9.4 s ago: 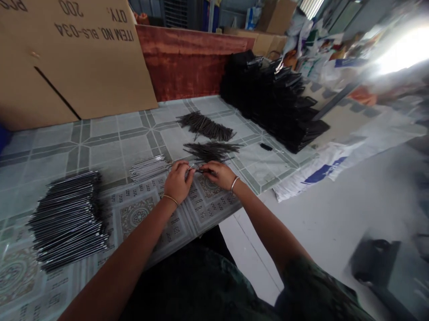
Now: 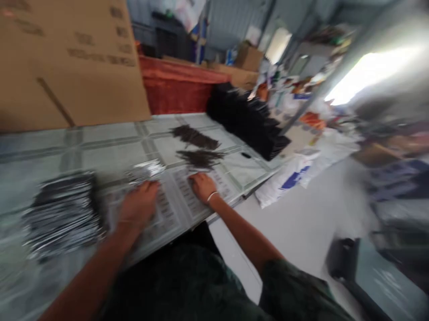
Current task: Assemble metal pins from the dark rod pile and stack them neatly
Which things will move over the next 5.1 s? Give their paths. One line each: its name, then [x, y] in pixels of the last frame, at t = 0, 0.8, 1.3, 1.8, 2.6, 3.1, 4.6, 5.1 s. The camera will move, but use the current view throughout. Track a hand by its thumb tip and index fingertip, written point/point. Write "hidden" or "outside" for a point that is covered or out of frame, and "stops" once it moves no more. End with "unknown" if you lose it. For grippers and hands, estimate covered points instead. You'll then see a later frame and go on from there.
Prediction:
thin black sleeve rod: [192, 177] [180, 190] [180, 191] [181, 190] [180, 191] [180, 192] [84, 215] hidden
left hand: [156, 196]/[160, 192] [161, 198]/[165, 196] [161, 198]/[165, 197] [161, 198]/[165, 197] [161, 199]/[165, 198] [163, 200]/[166, 198] [10, 236]/outside outside
right hand: [192, 184]/[187, 180] [179, 191]/[173, 191] [180, 191]/[173, 191] [180, 191]/[173, 191] [180, 192]/[173, 192] [179, 195]/[172, 193] [71, 221]/[69, 220] [41, 253]/[31, 225]

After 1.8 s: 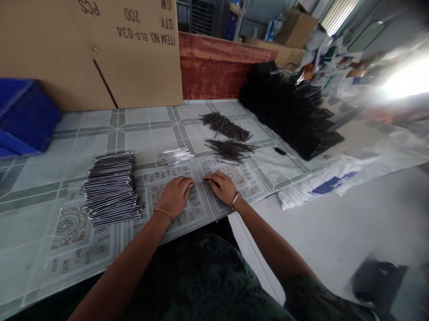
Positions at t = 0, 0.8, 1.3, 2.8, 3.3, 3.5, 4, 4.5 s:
thin black sleeve rod: [210, 180] [209, 181] [209, 182] [129, 191] hidden hidden hidden hidden
left hand: [192, 185]/[194, 184] [192, 186]/[195, 185] [193, 187]/[196, 186] [79, 201]/[59, 181] [57, 203]/[62, 187] unknown
right hand: [209, 181]/[202, 180] [209, 182]/[202, 180] [207, 184]/[201, 182] [120, 194]/[117, 193] [97, 215]/[90, 191] [97, 217]/[88, 192] [181, 177]/[181, 177] [222, 164]/[219, 161]

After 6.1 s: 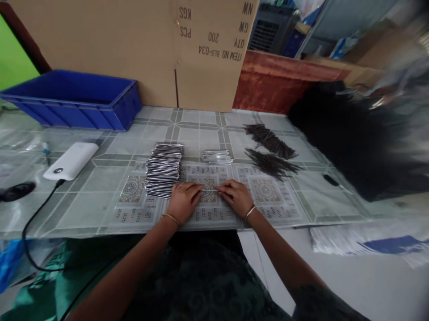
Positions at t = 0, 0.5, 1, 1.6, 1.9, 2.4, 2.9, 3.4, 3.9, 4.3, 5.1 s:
thin black sleeve rod: [222, 190] [187, 178] hidden hidden hidden hidden hidden hidden hidden hidden hidden
silver metal pin: [208, 189] [174, 176] hidden hidden hidden hidden hidden hidden hidden hidden hidden
thin black sleeve rod: hidden hidden hidden hidden hidden hidden hidden hidden [265, 141] [243, 165] [236, 179]
silver metal pin: hidden hidden hidden hidden [216, 167] [214, 174] [209, 183] stops
left hand: [202, 191]/[205, 187] [172, 179]/[166, 164] [151, 171]/[145, 161] [203, 185]/[204, 173] [212, 174]/[213, 168] [207, 179]/[208, 177] [202, 188]/[205, 185] stops
right hand: [219, 191]/[215, 188] [177, 179]/[175, 179] [176, 166]/[171, 161] [223, 174]/[220, 167] [222, 175]/[219, 169] [261, 170]/[257, 169] [256, 155]/[254, 151] [252, 152]/[250, 150] [260, 144]/[258, 145] [239, 166]/[234, 163] [231, 180]/[227, 178]

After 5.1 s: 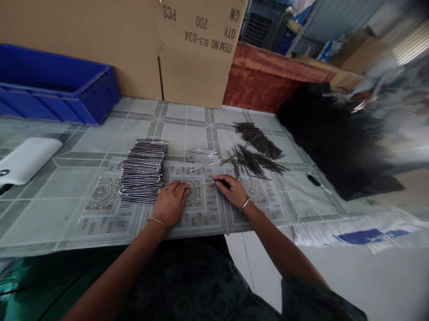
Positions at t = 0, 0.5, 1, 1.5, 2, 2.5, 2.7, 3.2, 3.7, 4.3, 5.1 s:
thin black sleeve rod: [223, 182] [221, 183] [194, 187] hidden hidden hidden hidden hidden hidden hidden hidden
thin black sleeve rod: hidden hidden hidden hidden hidden hidden hidden hidden [234, 160] [241, 157] [228, 191]
silver metal pin: hidden hidden hidden hidden hidden hidden hidden hidden [200, 179] [202, 191] [202, 189]
left hand: [188, 190]/[189, 189] [188, 190]/[189, 189] [186, 189]/[189, 182] [130, 173]/[114, 163] [131, 172]/[117, 162] [139, 175]/[114, 158] [181, 192]/[182, 172] [193, 187]/[194, 178] [195, 180]/[193, 180] [189, 195]/[189, 196] [191, 194]/[192, 192]
right hand: [216, 183]/[212, 180] [215, 184]/[212, 182] [190, 189]/[189, 190] [133, 179]/[134, 172] [162, 161]/[163, 142] [192, 165]/[197, 156] [192, 173]/[198, 160] [229, 162]/[232, 153] [234, 163]/[233, 161] [241, 159]/[239, 154] [223, 190]/[218, 188]

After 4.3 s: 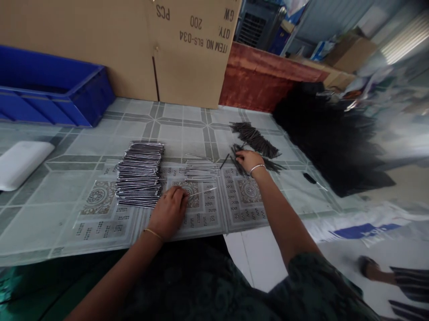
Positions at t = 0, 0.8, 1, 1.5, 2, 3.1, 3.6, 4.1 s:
thin black sleeve rod: [238, 157] [226, 191] [225, 189] [223, 191] [224, 191] [175, 184] hidden hidden
silver metal pin: [200, 193] [200, 190] [200, 187] [201, 189] [201, 189] [157, 185] hidden hidden
left hand: [187, 197]/[187, 198] [189, 196]/[190, 193] [189, 195]/[190, 194] [190, 195]/[191, 194] [189, 196]/[191, 194] [153, 192]/[156, 181] [117, 175]/[118, 165] [120, 175]/[112, 165]
right hand: [238, 159]/[236, 155] [221, 191]/[216, 189] [221, 190]/[214, 184] [217, 191]/[213, 189] [219, 191]/[215, 189] [167, 186]/[166, 186] [138, 176]/[154, 156] [156, 165]/[163, 151]

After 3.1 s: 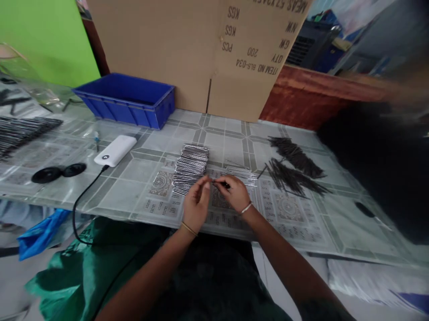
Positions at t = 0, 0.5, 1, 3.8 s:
left hand: [209, 185]/[208, 177] [180, 167]/[177, 160] [181, 167]/[173, 159] [229, 210]/[229, 207]
right hand: [214, 183]/[213, 183] [193, 170]/[206, 156] [207, 164]/[212, 153] unknown

